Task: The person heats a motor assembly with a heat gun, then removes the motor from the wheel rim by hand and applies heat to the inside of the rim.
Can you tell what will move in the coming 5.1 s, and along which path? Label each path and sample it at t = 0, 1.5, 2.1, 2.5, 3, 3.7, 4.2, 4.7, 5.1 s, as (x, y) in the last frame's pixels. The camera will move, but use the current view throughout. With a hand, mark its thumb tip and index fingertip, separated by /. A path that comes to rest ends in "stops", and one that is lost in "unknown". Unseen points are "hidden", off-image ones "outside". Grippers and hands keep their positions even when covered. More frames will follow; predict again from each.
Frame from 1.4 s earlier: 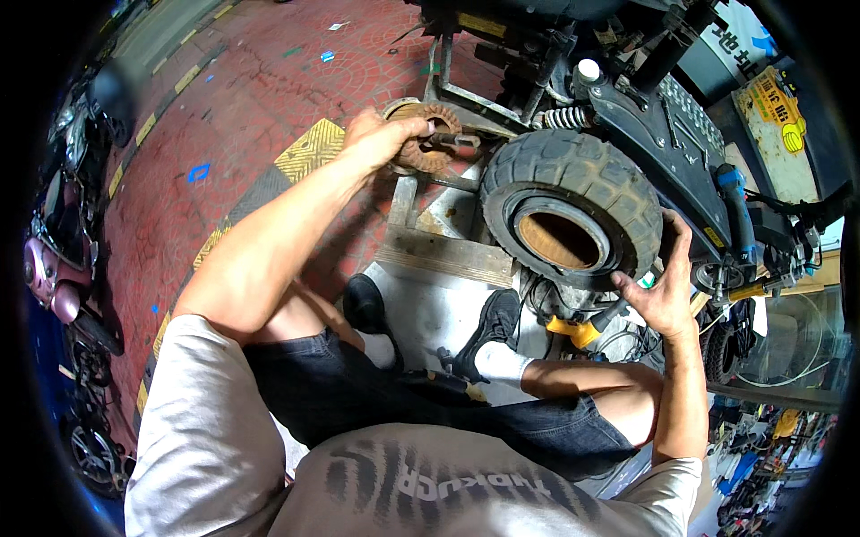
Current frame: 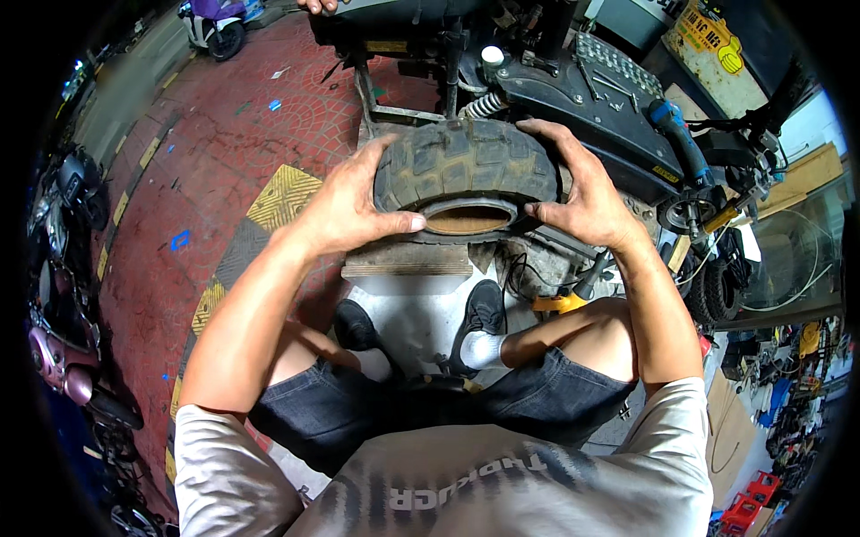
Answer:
scooter wheel with black tire and rusty rim: (468, 184) (365, 228) (354, 229) (337, 224) (334, 220) (327, 225) (324, 227) stops
yellow and black heat gun: (564, 301) (575, 305) (705, 261) (585, 228) (528, 272) (491, 268) (449, 248) (415, 248) (397, 251)
left hand: (424, 214)/(405, 137) (330, 245)/(285, 214) (329, 221)/(280, 219) (311, 214)/(278, 218) (297, 213)/(279, 204) (290, 214)/(280, 205) (284, 217)/(278, 215) (280, 219)/(276, 223) (279, 220)/(279, 222)
right hand: (542, 205)/(529, 124) (561, 288)/(550, 294) (668, 279)/(683, 243) (629, 272)/(614, 215) (559, 299)/(545, 267) (506, 298)/(498, 255) (460, 278)/(457, 252) (415, 285)/(425, 259) (400, 289)/(400, 251)

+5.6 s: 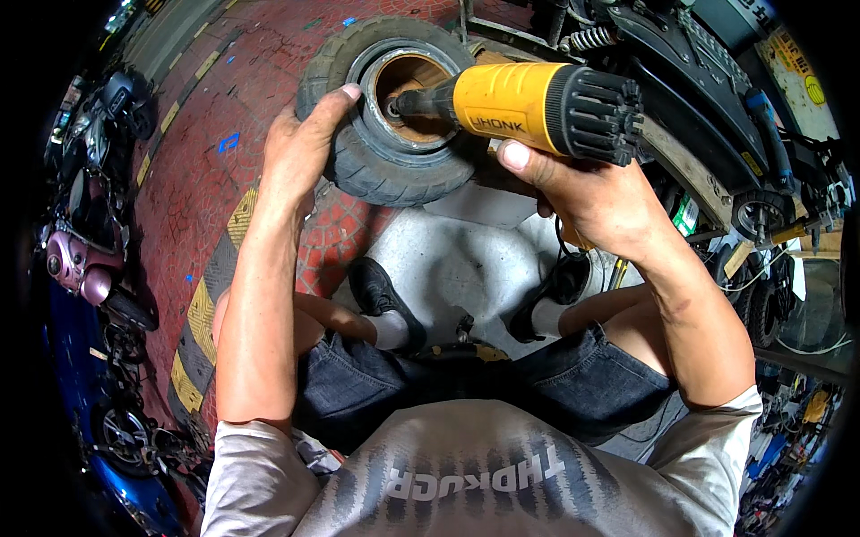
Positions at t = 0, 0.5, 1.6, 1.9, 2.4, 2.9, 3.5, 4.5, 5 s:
yellow and black heat gun: (517, 103) (516, 101) (535, 91) (531, 91) (539, 88) (545, 92) (583, 87) (700, 101) (729, 81)
left hand: (355, 84)/(346, 97) (355, 85)/(352, 95) (353, 90)/(347, 99) (355, 91)/(345, 98) (354, 92)/(350, 92) (356, 98)/(342, 95) (361, 101)/(348, 93) (361, 91)/(340, 89) (367, 90)/(341, 92)
right hand: (499, 159)/(504, 140) (498, 152)/(503, 140) (523, 134)/(516, 134) (520, 133)/(514, 133) (534, 134)/(526, 131) (541, 137)/(529, 126) (576, 138)/(564, 109) (731, 146)/(675, 147) (740, 159)/(699, 120)

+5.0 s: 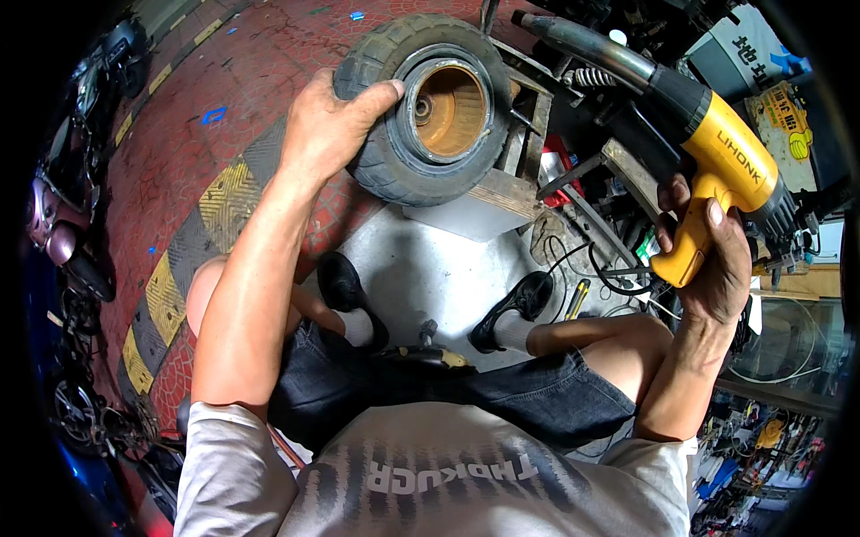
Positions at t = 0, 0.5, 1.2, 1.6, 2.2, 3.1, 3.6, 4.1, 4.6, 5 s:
scooter wheel with black tire and rusty rim: (427, 110) (430, 111) (441, 116) (448, 119) (441, 122) (431, 123) (402, 117) stops
yellow and black heat gun: (719, 141) (632, 156) (629, 156) (649, 190) (660, 201) (634, 223) (636, 200) (586, 163) (561, 152) (585, 149)
left hand: (395, 86)/(363, 83) (404, 88)/(363, 86) (423, 109)/(380, 80) (431, 128)/(386, 84) (402, 151)/(368, 87) (363, 132)/(359, 85) (327, 106)/(335, 109) (328, 103)/(348, 107) (336, 99)/(344, 107) (336, 96)/(349, 104)
right hand: (717, 203)/(686, 168) (640, 213)/(633, 180) (640, 211)/(639, 178) (663, 241)/(657, 215) (674, 256)/(662, 221) (644, 283)/(658, 243) (637, 262)/(636, 223) (585, 220)/(574, 191) (558, 210)/(551, 183) (564, 218)/(572, 181)

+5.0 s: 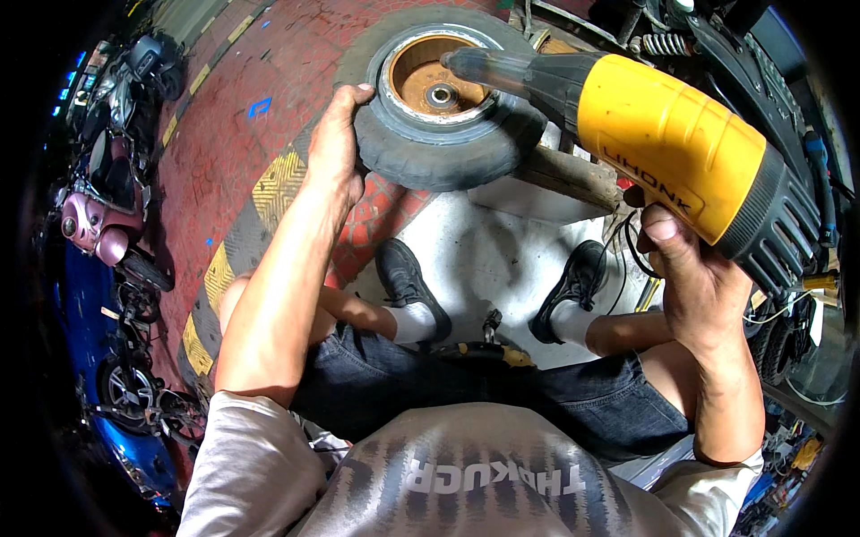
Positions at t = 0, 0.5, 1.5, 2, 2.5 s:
scooter wheel with black tire and rusty rim: (439, 97) (456, 96) (480, 102) (493, 101) (494, 100)
yellow and black heat gun: (658, 141) (696, 135) (753, 204) (755, 219) (759, 220)
left hand: (364, 85)/(383, 91) (387, 73)/(399, 82) (449, 81)/(422, 68) (470, 92)/(425, 69) (475, 97)/(421, 71)
right hand: (633, 231)/(643, 181) (684, 209)/(697, 160) (750, 267)/(768, 234) (749, 295)/(764, 253) (755, 294)/(774, 247)

